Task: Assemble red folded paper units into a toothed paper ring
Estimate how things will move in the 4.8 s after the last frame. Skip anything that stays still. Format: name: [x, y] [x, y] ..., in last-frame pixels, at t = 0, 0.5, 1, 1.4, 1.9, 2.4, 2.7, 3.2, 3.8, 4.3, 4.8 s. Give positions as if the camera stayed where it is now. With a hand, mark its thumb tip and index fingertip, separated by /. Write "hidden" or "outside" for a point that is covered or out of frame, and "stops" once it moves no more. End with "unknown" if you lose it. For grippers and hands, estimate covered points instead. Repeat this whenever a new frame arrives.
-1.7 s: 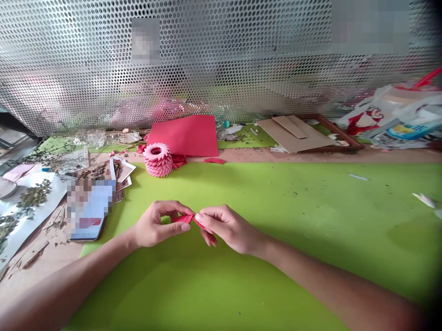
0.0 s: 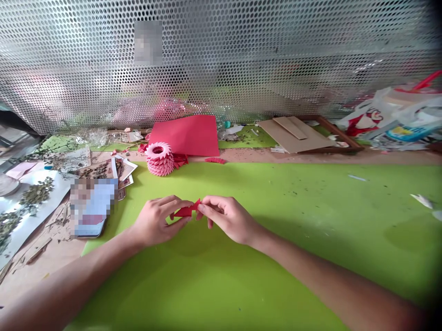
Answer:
toothed red paper strip: [185, 211] [186, 211] [188, 212] [188, 213] [187, 215] [188, 217] [187, 215] [186, 213] [185, 211] [180, 194] [183, 201]
red folded paper unit: hidden hidden hidden hidden hidden hidden hidden hidden [192, 157] [211, 173] [198, 201]
left hand: [188, 216]/[192, 206] [188, 215]/[192, 205] [188, 215]/[193, 206] [189, 217]/[194, 208] [189, 219]/[194, 210] [187, 220]/[195, 212] [192, 220]/[195, 208] [190, 217]/[194, 208] [191, 215]/[194, 208] [186, 195]/[190, 195] [190, 203]/[192, 201]
right hand: [197, 205]/[198, 217] [196, 208]/[200, 223] [195, 211]/[198, 223] [196, 207]/[199, 222] [194, 212]/[199, 227] [194, 214]/[198, 228] [194, 212]/[198, 225] [198, 179]/[200, 188] [193, 155]/[190, 154] [209, 178]/[208, 173] [197, 197]/[196, 199]

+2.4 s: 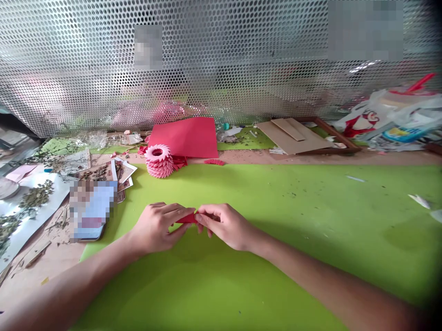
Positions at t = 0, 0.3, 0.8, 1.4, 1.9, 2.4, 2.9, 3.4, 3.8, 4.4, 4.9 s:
toothed red paper strip: [187, 219] [186, 216] [186, 214] [185, 213] [179, 196] [182, 202] [182, 203] stops
red folded paper unit: hidden hidden hidden [191, 158] [210, 174] [197, 203] [195, 204] [196, 206] stops
left hand: [186, 222]/[195, 214] [191, 222]/[194, 210] [189, 219]/[193, 210] [191, 217]/[193, 210] [185, 197]/[190, 197] [189, 205]/[191, 203] [188, 206]/[191, 204] [190, 208]/[192, 206] stops
right hand: [193, 215]/[197, 230] [193, 214]/[197, 226] [197, 181]/[199, 189] [192, 157]/[189, 156] [208, 179]/[207, 175] [196, 199]/[195, 201] stops

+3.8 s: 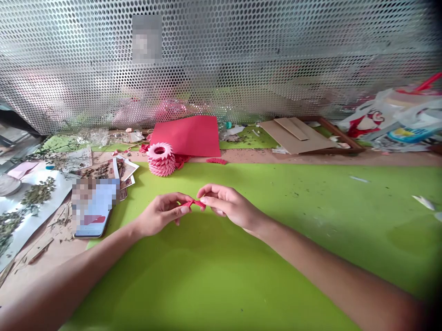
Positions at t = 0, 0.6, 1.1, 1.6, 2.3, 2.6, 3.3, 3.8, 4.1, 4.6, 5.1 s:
toothed red paper strip: [186, 204] [185, 204] [186, 206] [187, 210] [186, 210] [185, 206] [186, 212] [187, 215] [188, 216] [188, 217] [186, 210]
left hand: [193, 207]/[194, 205] [193, 206]/[194, 205] [194, 209]/[194, 206] [194, 215]/[195, 210] [189, 214]/[195, 206] [188, 211]/[193, 200] [187, 214]/[194, 206] [187, 217]/[195, 209] [189, 219]/[196, 211] [188, 220]/[196, 212] [189, 213]/[193, 204]
right hand: [199, 199]/[198, 200] [200, 198]/[199, 199] [199, 200]/[198, 201] [198, 205]/[197, 202] [197, 202]/[195, 201] [196, 198]/[197, 209] [190, 210]/[197, 221] [193, 213]/[201, 223] [193, 217]/[201, 225] [190, 218]/[199, 228] [194, 208]/[197, 217]

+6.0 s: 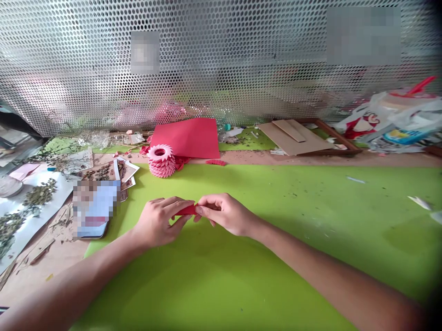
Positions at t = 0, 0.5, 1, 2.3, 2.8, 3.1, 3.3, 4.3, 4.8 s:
toothed red paper strip: [186, 211] [189, 205] [188, 205] [183, 206] [180, 208] [179, 202] [182, 203] [186, 207] [185, 207]
red folded paper unit: hidden hidden hidden [192, 166] [208, 190] [203, 196] [201, 204] stops
left hand: [187, 213]/[194, 205] [189, 209]/[189, 197] [192, 212]/[189, 194] [188, 210]/[192, 201] [185, 210]/[185, 205] [188, 203]/[189, 198] [191, 205]/[193, 202] [194, 210]/[195, 209] [193, 208]/[195, 208]
right hand: [192, 210]/[196, 219] [198, 203]/[199, 213] [194, 206]/[197, 212] [192, 169]/[191, 169] [208, 189]/[207, 190] [203, 196]/[201, 197] [199, 201]/[198, 202] stops

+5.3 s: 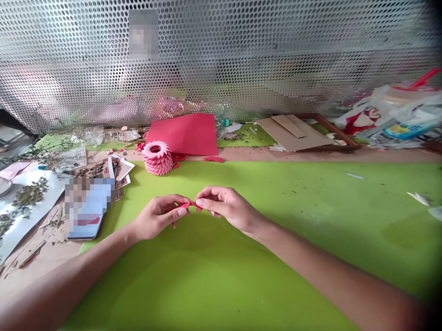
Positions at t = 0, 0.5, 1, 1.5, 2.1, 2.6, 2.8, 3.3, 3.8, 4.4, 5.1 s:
toothed red paper strip: [182, 207] [182, 207] [181, 211] [181, 211] [181, 214] [182, 216] [180, 208] [181, 211] [185, 217] [184, 217] [184, 213]
left hand: [190, 209]/[192, 208] [190, 209]/[192, 209] [191, 216]/[192, 211] [190, 213]/[193, 212] [189, 219]/[194, 211] [189, 221]/[195, 212] [186, 212]/[191, 203] [186, 214]/[191, 204] [188, 220]/[192, 212] [186, 220]/[192, 211] [186, 217]/[192, 206]
right hand: [195, 202]/[196, 204] [195, 202]/[196, 204] [195, 207]/[194, 200] [195, 208]/[195, 200] [195, 210]/[193, 201] [194, 210]/[193, 202] [194, 200]/[194, 203] [194, 201]/[198, 213] [191, 212]/[197, 224] [187, 217]/[193, 226] [187, 213]/[194, 223]

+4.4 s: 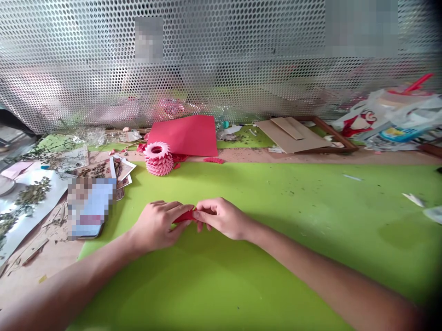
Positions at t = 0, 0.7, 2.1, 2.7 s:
red folded paper unit: hidden hidden [178, 164] [189, 163]
right hand: [187, 216]/[193, 225] [188, 212]/[195, 222] [174, 168]/[174, 162] [189, 164]/[185, 166]

